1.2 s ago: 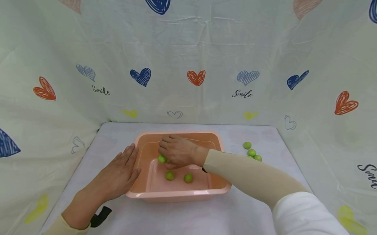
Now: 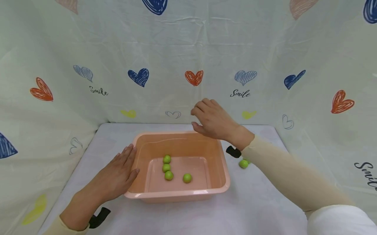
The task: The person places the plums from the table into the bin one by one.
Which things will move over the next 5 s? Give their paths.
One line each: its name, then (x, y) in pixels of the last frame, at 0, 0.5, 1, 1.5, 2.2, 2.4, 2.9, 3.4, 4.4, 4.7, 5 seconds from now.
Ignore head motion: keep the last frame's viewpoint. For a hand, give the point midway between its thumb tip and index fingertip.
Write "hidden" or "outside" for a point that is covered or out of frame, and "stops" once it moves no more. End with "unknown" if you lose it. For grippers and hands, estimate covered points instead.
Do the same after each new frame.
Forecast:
green plum: (256, 157) (256, 157) (256, 158) (256, 158) (257, 159) (261, 158) (262, 157) (257, 154) (240, 138) (232, 133) (219, 129)
right hand: (192, 119) (234, 132) (255, 150) (258, 159) (260, 160) (264, 160) (265, 159) (260, 155) (242, 140) (233, 134) (219, 129)

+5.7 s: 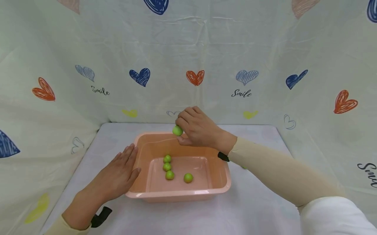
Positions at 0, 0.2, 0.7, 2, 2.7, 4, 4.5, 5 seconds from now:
green plum: (177, 131) (170, 139) (170, 154) (201, 159) stops
right hand: (177, 130) (169, 138) (169, 156) (172, 152) (210, 120) (249, 145) (248, 145) (246, 140)

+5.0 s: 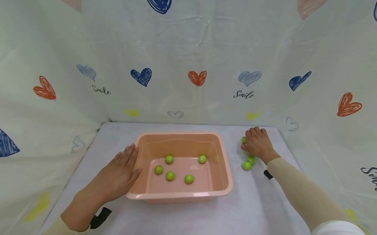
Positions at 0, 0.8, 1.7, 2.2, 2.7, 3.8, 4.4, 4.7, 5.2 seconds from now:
green plum: (244, 140) (235, 131) (192, 128) (170, 147) (170, 158) hidden (193, 164) stops
right hand: (247, 141) (237, 130) (191, 128) (169, 148) (170, 159) (170, 156) (194, 126) (226, 126) (250, 157)

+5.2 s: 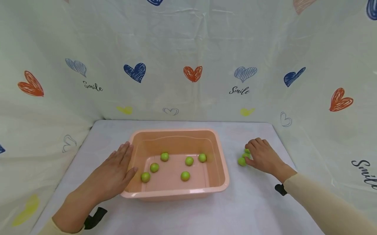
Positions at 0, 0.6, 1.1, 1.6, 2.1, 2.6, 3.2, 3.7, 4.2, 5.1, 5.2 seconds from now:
green plum: (242, 161) (241, 161) (241, 161) (238, 154) (235, 142) (221, 123) (177, 128) (165, 153) (165, 158) (169, 172) (169, 172)
right hand: (246, 153) (244, 163) (243, 162) (240, 155) (237, 143) (223, 123) (178, 128) (165, 154) (165, 159) (165, 155) (166, 152)

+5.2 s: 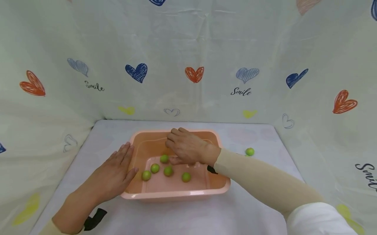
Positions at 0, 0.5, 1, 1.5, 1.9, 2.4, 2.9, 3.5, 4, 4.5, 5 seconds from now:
green plum: (250, 151) (250, 151) (250, 151) (250, 151) (250, 151) (250, 152) (250, 151) (253, 152) (262, 152) (260, 145) (249, 135)
right hand: (167, 153) (188, 127) (241, 126) (258, 143) (256, 151) (252, 152) (252, 153) (255, 155) (266, 154) (264, 147) (252, 137)

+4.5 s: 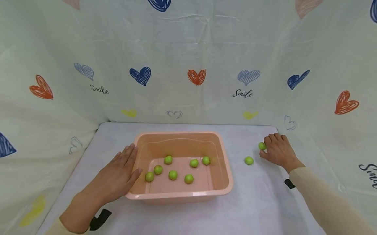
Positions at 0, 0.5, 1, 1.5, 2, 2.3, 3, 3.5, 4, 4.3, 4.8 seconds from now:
green plum: (262, 146) (251, 136) (233, 124) (199, 122) (171, 137) (171, 147) (176, 148) (177, 164) stops
right hand: (266, 148) (255, 139) (236, 126) (200, 123) (171, 138) (171, 148) (177, 151) (175, 151) (182, 133) (201, 119) (241, 132)

